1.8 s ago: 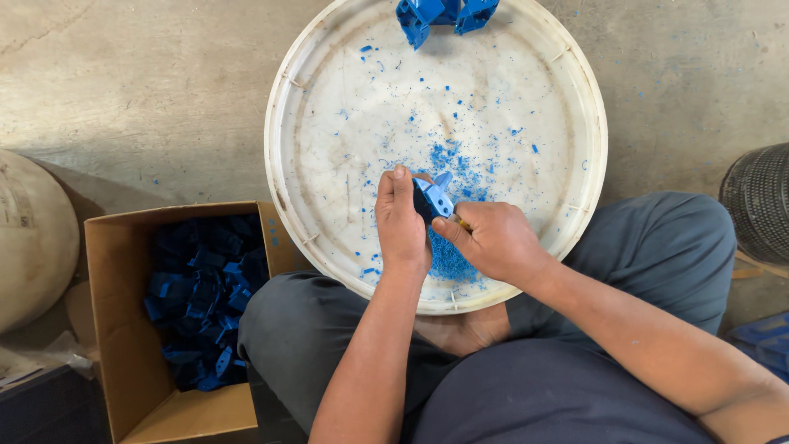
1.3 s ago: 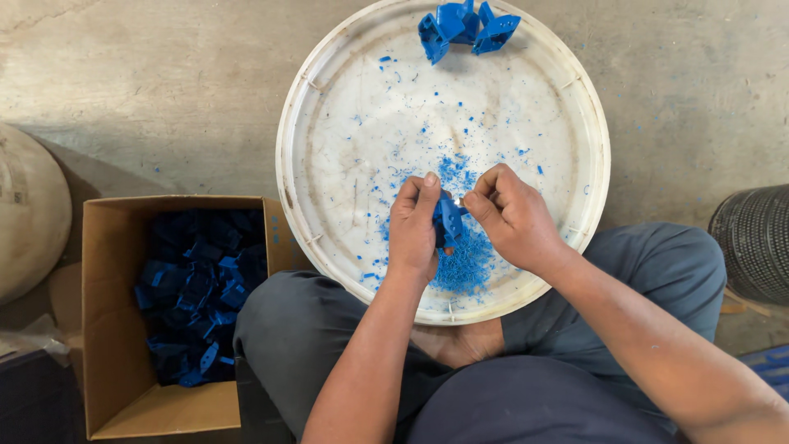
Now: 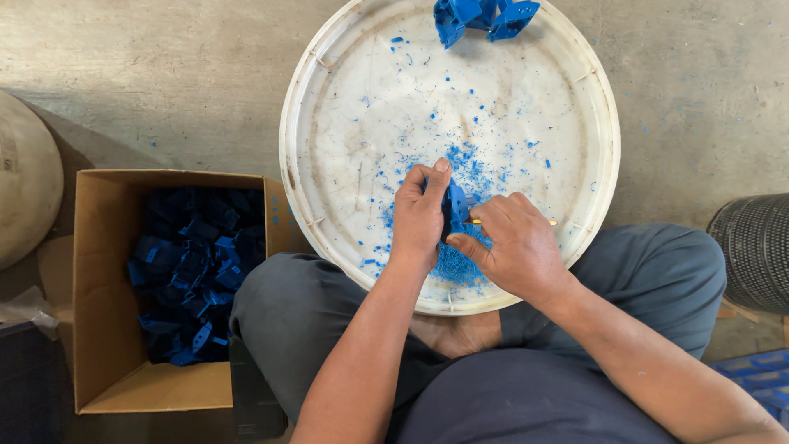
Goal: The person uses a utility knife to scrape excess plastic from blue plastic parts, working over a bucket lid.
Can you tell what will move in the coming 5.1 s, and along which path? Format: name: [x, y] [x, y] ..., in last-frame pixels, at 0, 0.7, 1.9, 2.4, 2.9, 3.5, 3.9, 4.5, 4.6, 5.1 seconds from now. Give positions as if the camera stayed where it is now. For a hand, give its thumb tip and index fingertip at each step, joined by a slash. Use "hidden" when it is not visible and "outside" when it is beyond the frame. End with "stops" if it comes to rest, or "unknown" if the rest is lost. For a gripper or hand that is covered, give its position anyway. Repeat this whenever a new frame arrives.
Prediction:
blue plastic part: [455, 207] [456, 210] [462, 207] [461, 208] [453, 198] [462, 213] [464, 220] stops
yellow utility knife: [476, 222] [471, 227] [488, 220] [483, 227] [492, 230] [497, 202] [487, 208] [485, 212] stops
left hand: [443, 164]/[444, 188] [447, 165]/[446, 189] [440, 169]/[448, 187] [441, 169]/[447, 189] [428, 167]/[440, 176] [461, 180]/[456, 172] [457, 185]/[457, 182] [460, 190]/[456, 186] [460, 190]/[456, 186] [459, 192]/[452, 196]
right hand: [449, 242]/[474, 219] [444, 246]/[473, 231] [457, 239]/[489, 225] [458, 239]/[490, 237] [460, 247]/[484, 243] [476, 209]/[484, 211] [454, 257]/[478, 215] [455, 265]/[484, 222] stops

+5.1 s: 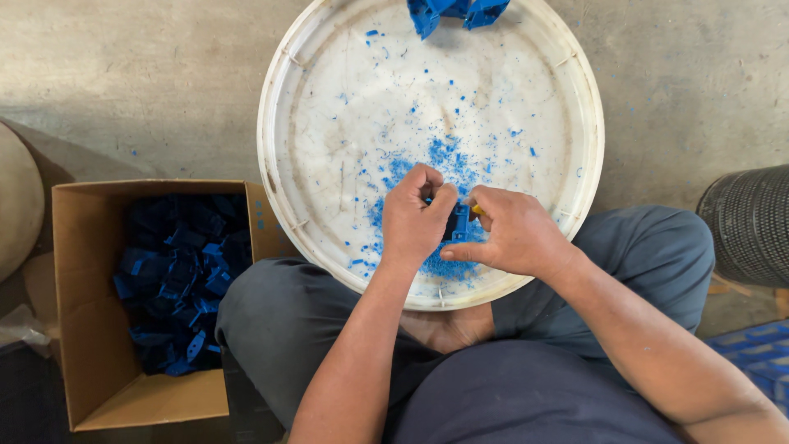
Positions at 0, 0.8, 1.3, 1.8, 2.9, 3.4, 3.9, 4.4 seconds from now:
blue plastic part: [456, 222] [454, 220] [452, 216] [446, 210] [455, 215] [447, 207] stops
yellow utility knife: [476, 210] [468, 232] [470, 238] [487, 202] [475, 220] [477, 204] [470, 213] [480, 211]
left hand: [448, 187]/[441, 193] [445, 186]/[437, 192] [442, 182]/[434, 191] [428, 174]/[442, 196] [440, 178]/[442, 207] [424, 176]/[432, 202] [432, 176]/[437, 200] [419, 170]/[428, 200]
right hand: [446, 261]/[479, 218] [440, 253]/[478, 242] [441, 246]/[478, 247] [461, 211]/[467, 203] [449, 232]/[482, 233] [446, 228]/[473, 206] [446, 229]/[476, 224] [449, 224]/[471, 216]

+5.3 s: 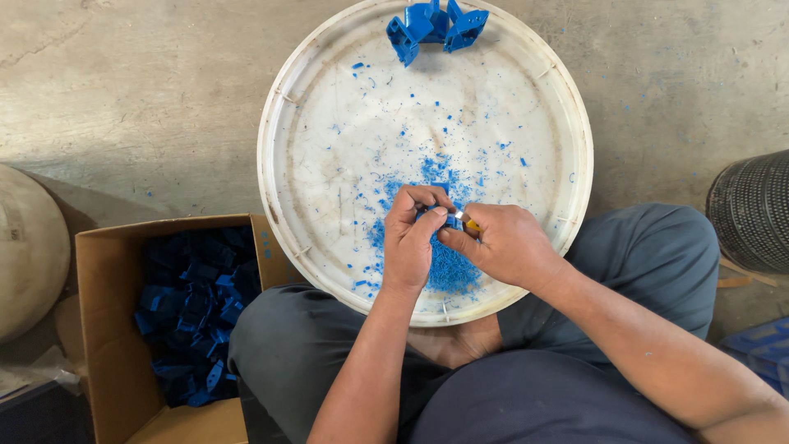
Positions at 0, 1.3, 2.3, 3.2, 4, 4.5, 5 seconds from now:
blue plastic part: [438, 207] [442, 229] [443, 230] [440, 227] [435, 228] [432, 226] [423, 218]
yellow utility knife: [471, 224] [467, 222] [464, 229] [460, 235] [454, 233] [454, 240] [460, 242]
left hand: [440, 214]/[431, 207] [436, 195]/[439, 213] [437, 194]/[439, 215] [433, 191]/[434, 211] [429, 190]/[430, 212] [426, 188]/[426, 211] [399, 186]/[405, 200]
right hand: [441, 239]/[475, 237] [439, 271]/[468, 229] [438, 267]/[466, 235] [431, 264]/[463, 239] [428, 268]/[461, 240] [427, 266]/[461, 245] [430, 261]/[462, 251]

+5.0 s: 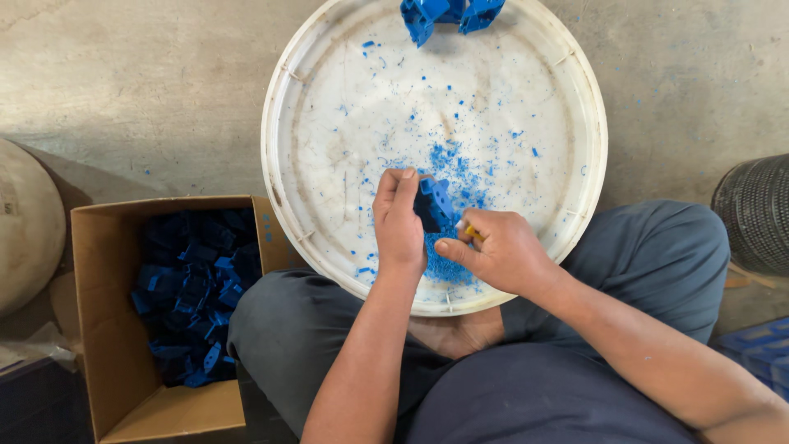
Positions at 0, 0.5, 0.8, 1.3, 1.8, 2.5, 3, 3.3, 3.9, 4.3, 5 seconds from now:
blue plastic part: [433, 205] [438, 202] [438, 201] [439, 202] [449, 217] [438, 204] [441, 200] [441, 202] [446, 206] stops
yellow utility knife: [469, 232] [470, 219] [468, 222] [463, 205] [458, 188] [490, 220] [472, 211] [469, 215] [522, 199] [490, 219] [498, 220]
left hand: [410, 171]/[415, 186] [410, 177]/[418, 183] [411, 177]/[419, 183] [410, 171]/[423, 180] [434, 170]/[440, 190] [419, 164]/[424, 185] [430, 166]/[426, 174] [434, 166]/[431, 179] [454, 175]/[441, 191] [455, 175]/[445, 190] [449, 175]/[447, 189]
right hand: [437, 249]/[469, 240] [441, 229]/[469, 228] [441, 225]/[467, 233] [476, 200]/[472, 213] [462, 183]/[476, 182] [464, 230]/[473, 215] [442, 238]/[463, 207] [442, 240]/[465, 212] [453, 250]/[476, 232] [444, 248]/[476, 225] [462, 232]/[480, 218]

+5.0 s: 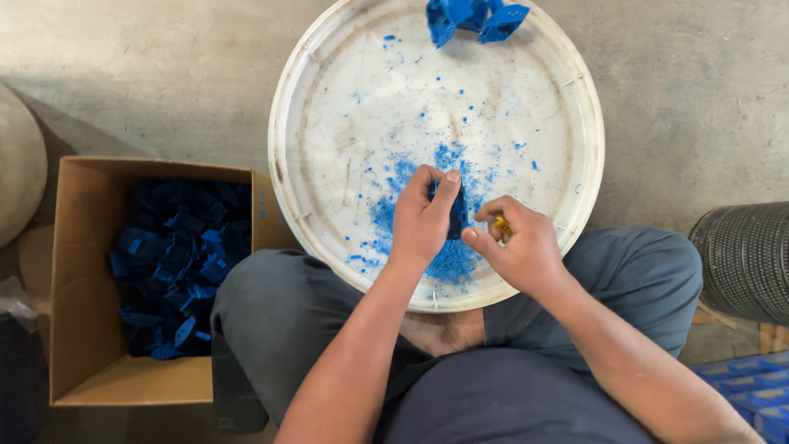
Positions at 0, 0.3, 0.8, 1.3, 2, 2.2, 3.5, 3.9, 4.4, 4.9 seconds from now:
blue plastic part: [455, 210] [459, 198] [430, 200] [439, 211] [446, 216] [442, 211] [436, 210] [445, 201] [431, 208] [436, 219]
yellow utility knife: [501, 224] [490, 208] [484, 270] [485, 273] [456, 239] [457, 236] [460, 249] [469, 215] [455, 238] [442, 253]
left hand: [458, 176]/[453, 190] [437, 172]/[439, 173] [410, 170]/[420, 184] [430, 185]/[426, 187] [434, 188]/[431, 193] [431, 184]/[426, 193] [425, 185]/[422, 189] [440, 179]/[434, 167] [431, 181]/[419, 193] [432, 196]/[423, 202]
right hand: [465, 232]/[483, 221] [471, 209]/[475, 225] [490, 237]/[473, 227] [469, 249]/[445, 255] [451, 247]/[444, 246] [459, 248]/[454, 237] [466, 261]/[448, 241] [474, 232]/[452, 220] [461, 249]/[451, 246] [447, 255]/[426, 263]

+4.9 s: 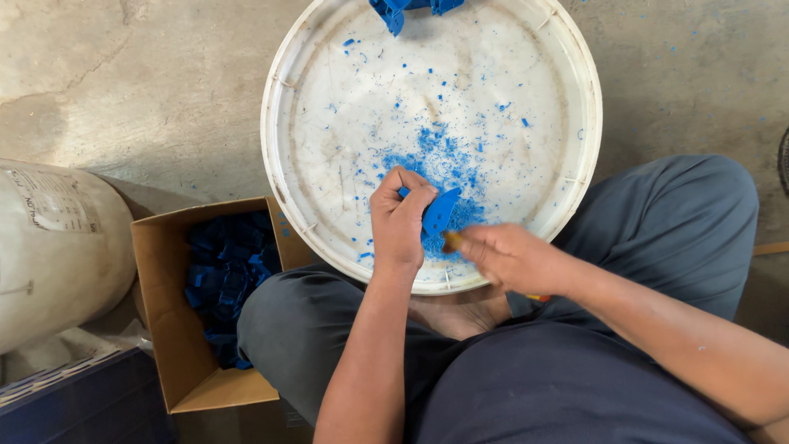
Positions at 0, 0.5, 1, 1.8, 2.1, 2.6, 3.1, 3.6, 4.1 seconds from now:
yellow utility knife: [459, 243] [461, 235] [461, 242] [456, 235] [468, 242] [466, 241] [465, 239] [510, 198] [502, 201]
right hand: [461, 245]/[448, 255] [468, 242]/[452, 250] [467, 247]/[451, 258] [455, 249]/[458, 245] [460, 253]/[457, 237] [457, 252]/[453, 235] [456, 246]/[455, 231] [511, 209]/[490, 209] [506, 209]/[489, 209]

